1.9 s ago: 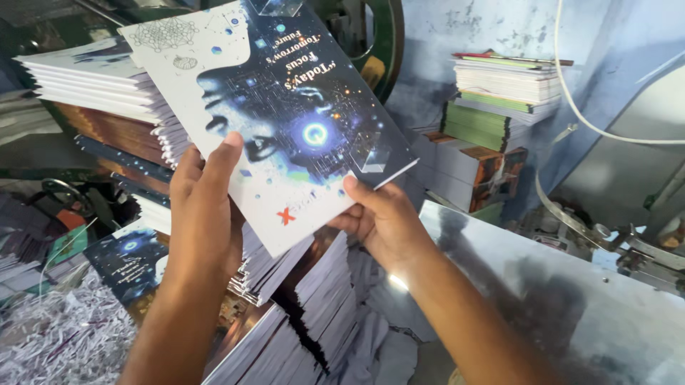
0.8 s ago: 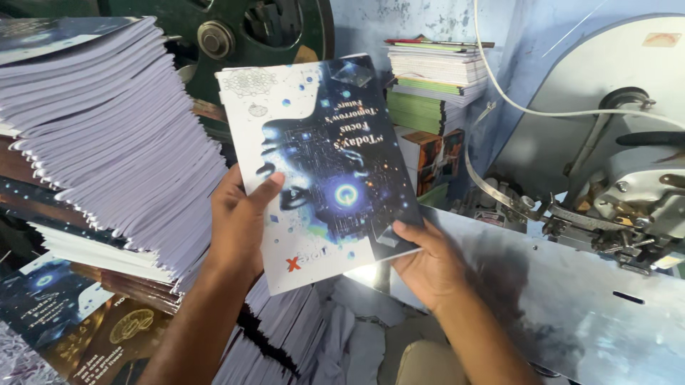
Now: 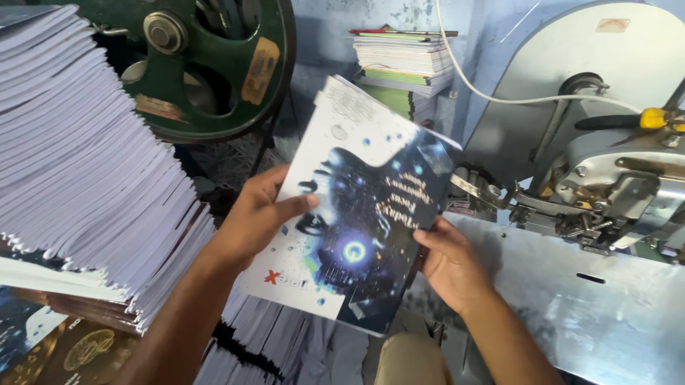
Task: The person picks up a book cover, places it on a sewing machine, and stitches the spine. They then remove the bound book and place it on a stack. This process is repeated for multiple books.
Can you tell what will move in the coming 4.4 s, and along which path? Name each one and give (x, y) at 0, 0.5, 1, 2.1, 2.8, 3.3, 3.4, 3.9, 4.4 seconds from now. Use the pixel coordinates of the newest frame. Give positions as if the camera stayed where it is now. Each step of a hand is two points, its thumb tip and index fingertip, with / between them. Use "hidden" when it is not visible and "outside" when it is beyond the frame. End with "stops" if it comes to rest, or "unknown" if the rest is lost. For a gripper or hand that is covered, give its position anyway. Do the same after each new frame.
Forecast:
notebook with blue and white face cover: (351, 209) (387, 241) (429, 266) (486, 281) (494, 284) stops
left hand: (312, 202)/(322, 179) (362, 220)/(375, 200) (409, 234)/(424, 218) (477, 245)/(487, 212) (488, 248)/(503, 223) (485, 251)/(502, 226) (486, 247)/(504, 224) (486, 253)/(514, 231) (448, 229)/(432, 203)
right hand: (421, 233)/(410, 216) (471, 253)/(462, 242) (530, 289)/(510, 275) (538, 326)/(537, 313) (542, 329)/(536, 318) (541, 328)/(533, 321) (543, 328)/(536, 319) (544, 328)/(536, 317) (550, 327)/(542, 312)

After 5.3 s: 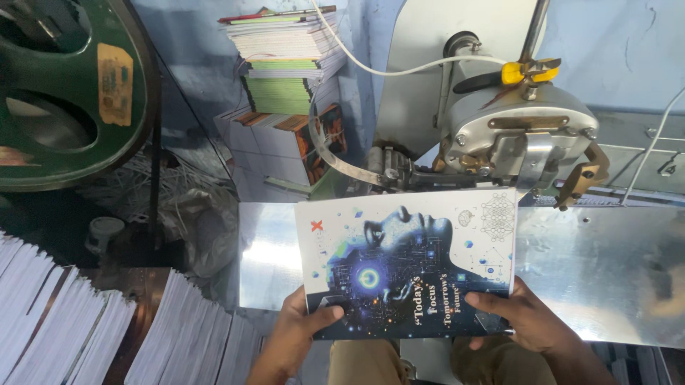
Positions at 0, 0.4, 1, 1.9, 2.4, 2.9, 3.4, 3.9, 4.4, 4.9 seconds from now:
notebook with blue and white face cover: (408, 265) (403, 273) (403, 281) (398, 275) (408, 278) (412, 270) (408, 264) (369, 271) (332, 272) (241, 264)
left hand: (339, 310)/(341, 288) (336, 310)/(334, 285) (334, 311)/(335, 290) (324, 313)/(328, 289) (265, 359)/(294, 298) (293, 321)/(290, 295) (284, 326)/(282, 292) (253, 324)/(253, 295) (214, 323)/(212, 298) (125, 306)/(134, 290)
right hand: (471, 294)/(464, 268) (469, 295)/(464, 276) (479, 280)/(493, 229) (494, 368)/(484, 325) (524, 359)/(512, 309) (547, 298)/(536, 317) (580, 285)/(535, 346) (525, 304)/(559, 350) (478, 311)/(464, 295) (368, 303)/(353, 244)

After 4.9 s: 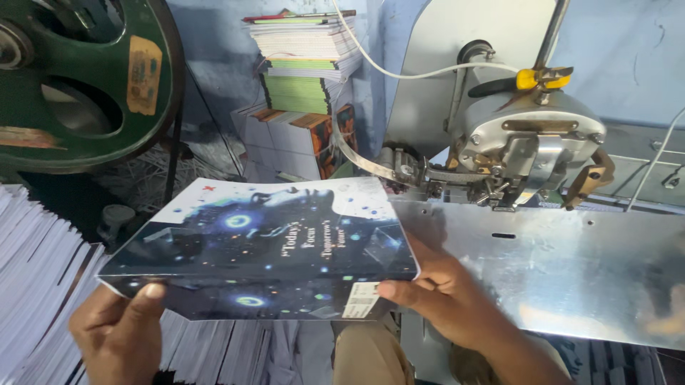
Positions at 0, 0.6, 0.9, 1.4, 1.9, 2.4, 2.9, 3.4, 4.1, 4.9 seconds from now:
notebook with blue and white face cover: (268, 248) (237, 236) (257, 235) (287, 245) (322, 253) (334, 257) (340, 258) (363, 263) (403, 266) (434, 267)
left hand: (156, 282)/(163, 269) (132, 272)/(140, 267) (165, 256)/(172, 249) (213, 219)/(220, 211) (259, 213)/(263, 212) (274, 216)/(257, 198) (283, 215)/(265, 197) (305, 220)/(283, 199) (338, 221)/(325, 204) (366, 221)/(354, 204)
right hand: (389, 288)/(373, 234) (332, 271)/(321, 227) (341, 254)/(330, 218) (362, 230)/(353, 228) (384, 217)/(390, 220) (391, 218)/(406, 230) (406, 220)/(416, 243) (435, 223)/(447, 248) (476, 227)/(486, 254) (511, 229)/(522, 254)

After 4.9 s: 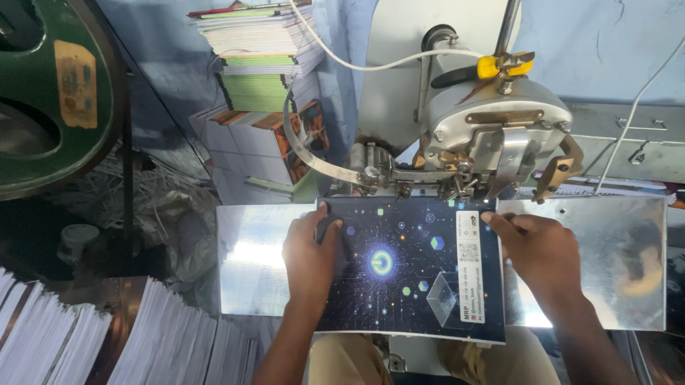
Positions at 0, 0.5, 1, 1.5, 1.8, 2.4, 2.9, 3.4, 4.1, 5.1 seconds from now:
notebook with blue and white face cover: (410, 267) (417, 265) (424, 267) (425, 268) (429, 268) (454, 269) (467, 270) (484, 270) (492, 272) (506, 272)
left hand: (335, 223)/(321, 206) (345, 224)/(331, 208) (353, 226)/(337, 209) (352, 226)/(337, 208) (357, 235)/(342, 210) (383, 236)/(367, 209) (394, 236)/(380, 209) (409, 239)/(393, 210) (418, 240)/(401, 211) (431, 242)/(414, 213)
right hand: (488, 221)/(501, 245) (500, 227)/(501, 196) (508, 228)/(511, 199) (508, 229)/(510, 199) (512, 229)/(514, 198) (522, 233)/(516, 196) (513, 234)/(523, 197) (532, 236)/(543, 202) (541, 238)/(550, 204) (521, 238)/(518, 198)

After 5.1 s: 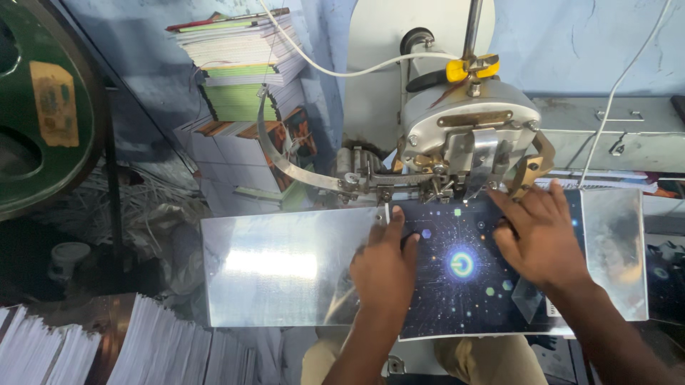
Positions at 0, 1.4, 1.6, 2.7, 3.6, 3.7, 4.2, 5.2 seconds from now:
notebook with blue and white face cover: (487, 264) (526, 264) (527, 265) (533, 262) (558, 265) (558, 262) (577, 258) outside
left hand: (414, 239)/(396, 211) (434, 240)/(432, 215) (435, 240)/(432, 215) (442, 246)/(438, 213) (463, 259)/(454, 215) (466, 259)/(456, 215) (472, 276)/(457, 222) (474, 276)/(458, 223)
right hand: (501, 230)/(496, 191) (506, 230)/(502, 195) (506, 230)/(502, 193) (513, 226)/(513, 198) (565, 239)/(558, 191) (565, 236)/(558, 191) (599, 230)/(595, 187) outside

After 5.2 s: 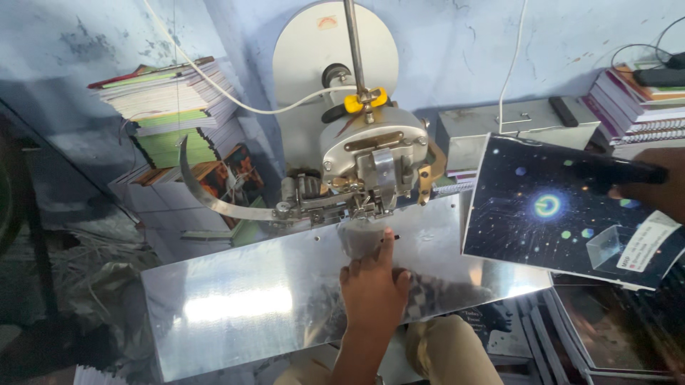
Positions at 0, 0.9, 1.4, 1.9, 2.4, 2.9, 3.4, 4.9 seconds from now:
notebook with blue and white face cover: (578, 210) (610, 127) (538, 188) (542, 202) (536, 207) (536, 212) (534, 213) (583, 283)
left hand: (407, 276)/(386, 231) (463, 280)/(427, 243) (499, 245)/(480, 233) (491, 206)/(504, 215) (479, 222)/(486, 230) (478, 223)/(490, 232) (477, 220)/(488, 228) (484, 224)/(487, 234)
right hand: (602, 188)/(606, 182) (659, 163)/(662, 147) (553, 216)/(536, 194) (522, 239)/(512, 210) (497, 269)/(499, 229) (568, 271)/(593, 289) (572, 266)/(561, 255) (573, 319)/(577, 317)

